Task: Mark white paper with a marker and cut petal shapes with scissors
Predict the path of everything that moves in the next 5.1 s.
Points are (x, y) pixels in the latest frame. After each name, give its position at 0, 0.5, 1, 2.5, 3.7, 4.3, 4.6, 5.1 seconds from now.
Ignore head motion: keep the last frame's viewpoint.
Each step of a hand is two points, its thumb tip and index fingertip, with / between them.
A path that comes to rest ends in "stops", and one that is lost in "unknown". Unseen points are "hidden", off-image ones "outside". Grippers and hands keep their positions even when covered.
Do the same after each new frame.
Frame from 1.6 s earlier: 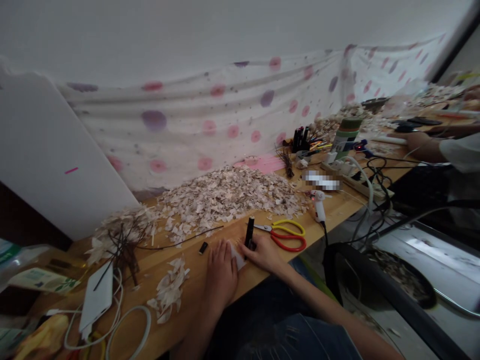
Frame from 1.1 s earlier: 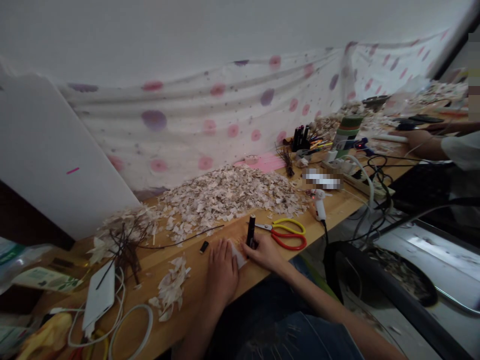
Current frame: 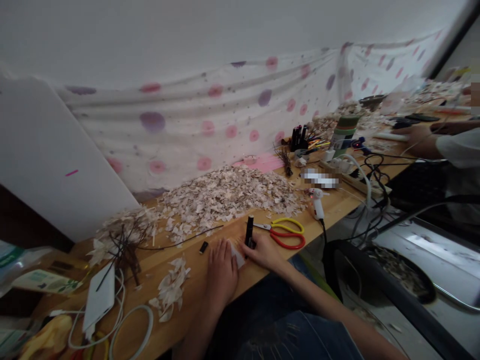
black marker: (249, 231) (250, 230) (253, 229) (241, 223) stops
right hand: (241, 243)/(246, 248) (239, 241)/(245, 247) (239, 240)/(244, 245) (230, 232)/(236, 236) stops

